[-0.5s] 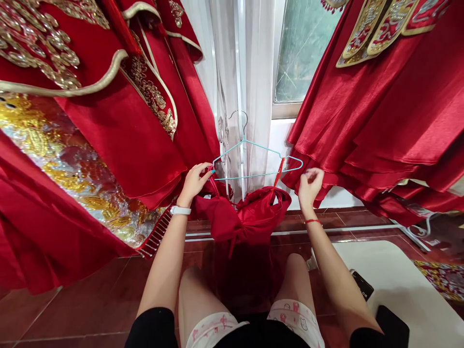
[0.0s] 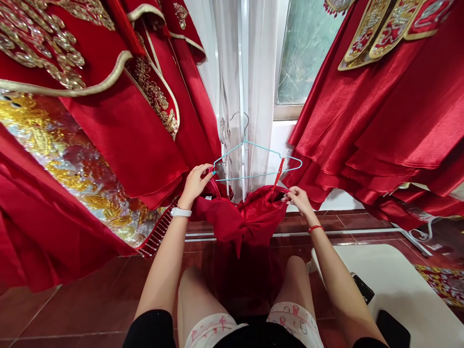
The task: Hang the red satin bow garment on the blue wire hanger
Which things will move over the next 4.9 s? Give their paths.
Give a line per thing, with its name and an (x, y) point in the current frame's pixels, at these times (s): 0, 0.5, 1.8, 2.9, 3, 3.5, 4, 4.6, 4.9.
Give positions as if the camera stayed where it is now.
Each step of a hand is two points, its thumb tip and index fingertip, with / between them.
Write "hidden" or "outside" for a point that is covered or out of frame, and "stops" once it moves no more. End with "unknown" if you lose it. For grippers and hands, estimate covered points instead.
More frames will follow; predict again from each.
red satin bow garment: (244, 224) (250, 219) (245, 224) (244, 219) (244, 218) (245, 217) (244, 219) (246, 212) (246, 208)
left hand: (214, 173)/(215, 170) (214, 174)/(216, 171) (210, 175)/(209, 165) (190, 183)/(193, 185) (193, 177)/(196, 180) (214, 168)/(215, 166) (215, 172)/(215, 173) (203, 168)/(207, 170) (209, 171)/(209, 172)
right hand: (285, 195)/(289, 194) (305, 162)/(303, 151) (282, 159)/(276, 159) (282, 155)/(285, 166) (282, 155)/(283, 166) (281, 157)/(280, 166) (280, 160)/(278, 155) (219, 171)/(210, 172) (216, 169)/(211, 174)

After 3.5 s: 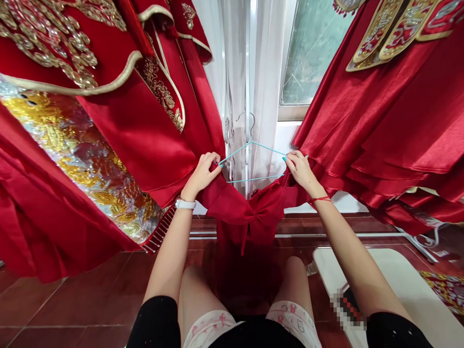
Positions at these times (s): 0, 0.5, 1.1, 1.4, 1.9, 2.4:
left hand: (218, 167)/(220, 166) (219, 171)/(220, 172) (208, 167)/(211, 169) (213, 170)/(213, 171) (218, 166)/(221, 164) (221, 176)/(222, 169)
right hand: (285, 158)/(284, 167) (285, 162)/(283, 156) (223, 170)/(214, 172) (221, 168)/(215, 173) (223, 166)/(219, 175) (225, 167)/(218, 161)

